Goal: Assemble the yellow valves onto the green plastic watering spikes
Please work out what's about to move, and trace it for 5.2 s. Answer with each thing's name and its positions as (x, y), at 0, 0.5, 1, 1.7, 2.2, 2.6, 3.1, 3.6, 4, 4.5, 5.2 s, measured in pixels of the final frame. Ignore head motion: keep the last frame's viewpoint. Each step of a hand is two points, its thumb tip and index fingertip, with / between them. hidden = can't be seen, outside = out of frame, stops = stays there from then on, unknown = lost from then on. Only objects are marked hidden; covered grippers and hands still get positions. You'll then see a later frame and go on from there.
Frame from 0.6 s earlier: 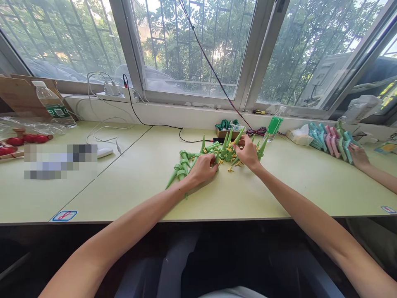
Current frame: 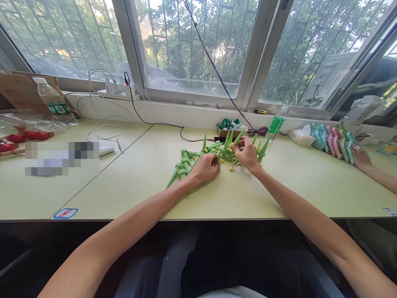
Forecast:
left hand: (218, 164)/(216, 166) (219, 164)/(216, 166) (219, 164)/(216, 166) (218, 164)/(216, 166) (219, 164)/(215, 165) (219, 164)/(216, 166) (220, 165)/(216, 167) (219, 165)/(217, 167) (220, 165)/(217, 167) (223, 164)/(219, 166) (233, 168)/(236, 166)
right hand: (232, 145)/(237, 143) (233, 148)/(237, 144) (232, 152)/(235, 149) (234, 153)/(235, 148) (236, 153)/(236, 145) (245, 149)/(244, 141) (243, 161)/(239, 156) (242, 164)/(236, 162) (245, 165)/(236, 160) (246, 165)/(243, 152) (246, 162)/(236, 156)

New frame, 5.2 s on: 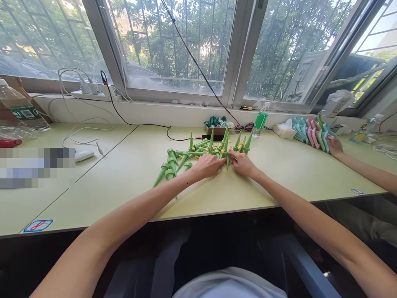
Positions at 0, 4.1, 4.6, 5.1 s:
left hand: (221, 165)/(224, 163) (233, 157)/(232, 154) (236, 160)/(233, 155) (232, 156)/(230, 153)

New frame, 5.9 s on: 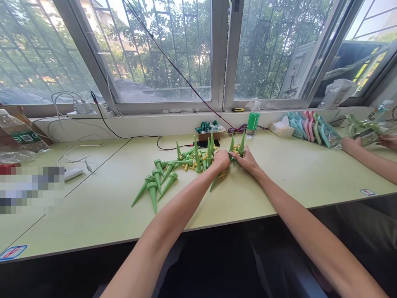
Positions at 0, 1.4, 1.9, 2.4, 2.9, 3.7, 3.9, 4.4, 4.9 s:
green watering spike: (197, 157) (197, 157) (197, 153) (202, 161) (204, 162) (202, 162) (203, 159) stops
green watering spike with yellow valve: (232, 147) (227, 144) (223, 149) stops
green watering spike with yellow valve: (242, 146) (235, 146) stops
left hand: (225, 162)/(225, 157) (226, 150)/(223, 156) (203, 161)/(197, 153) (199, 164)/(196, 163) (204, 168)/(203, 160) (202, 166)/(200, 162) (203, 164)/(198, 161) (207, 160)/(203, 161) (212, 159)/(206, 159)
right hand: (230, 153)/(236, 146) (226, 154)/(231, 149) (224, 154)/(228, 151) stops

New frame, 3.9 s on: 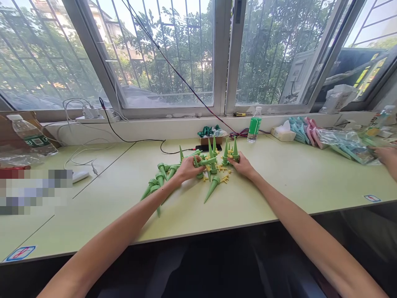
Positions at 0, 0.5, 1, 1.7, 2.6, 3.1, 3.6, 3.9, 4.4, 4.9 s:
green watering spike: (206, 162) (207, 157) (206, 159) (206, 153) stops
green watering spike: (212, 188) (212, 188) (212, 188) (212, 188) (212, 188) (212, 188) (212, 188) (212, 188) (209, 196) (200, 206)
left hand: (205, 167)/(201, 164) (209, 163)/(205, 165) (214, 162)/(209, 163) (212, 159)/(206, 161) (222, 169)/(221, 171) (227, 169)/(225, 168) (231, 177)/(228, 169) (238, 179)/(231, 175) (232, 184)/(228, 181) (224, 188)/(220, 191)

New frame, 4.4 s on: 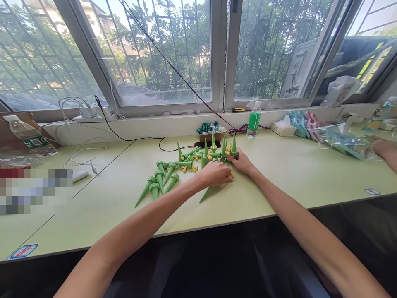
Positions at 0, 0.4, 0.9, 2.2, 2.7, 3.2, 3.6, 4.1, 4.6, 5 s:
green watering spike: (206, 193) (197, 203) hidden (188, 185) stops
green watering spike: (216, 167) (216, 167) (216, 167) (219, 163) (223, 163) (221, 165) (222, 165) (222, 164) (223, 164) (220, 163)
left hand: (231, 180)/(227, 178) (223, 184)/(219, 188) (208, 180)/(204, 185) (236, 178)/(231, 177) (216, 182)/(215, 188) unknown
right hand: (227, 155)/(230, 152) (226, 155)/(230, 150) (236, 166)/(243, 160) (229, 162)/(231, 168) (232, 164)/(234, 165) (228, 165)/(231, 166) (207, 179)/(212, 183) (220, 168)/(221, 173) (228, 165)/(227, 171) (225, 166)/(226, 171)

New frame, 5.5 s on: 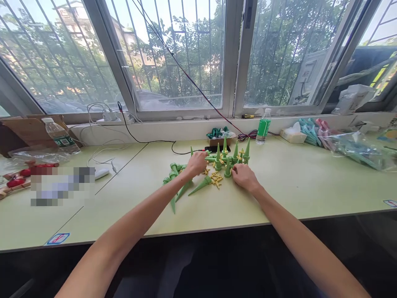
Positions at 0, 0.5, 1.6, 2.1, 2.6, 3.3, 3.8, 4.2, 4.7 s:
left hand: (204, 161)/(208, 160) (206, 161)/(210, 161) (214, 153)/(220, 151) (215, 155)/(218, 155) (208, 157)/(211, 159) (206, 159)/(212, 157) (205, 159)/(213, 159) (207, 159)/(213, 160) (206, 163)/(209, 165)

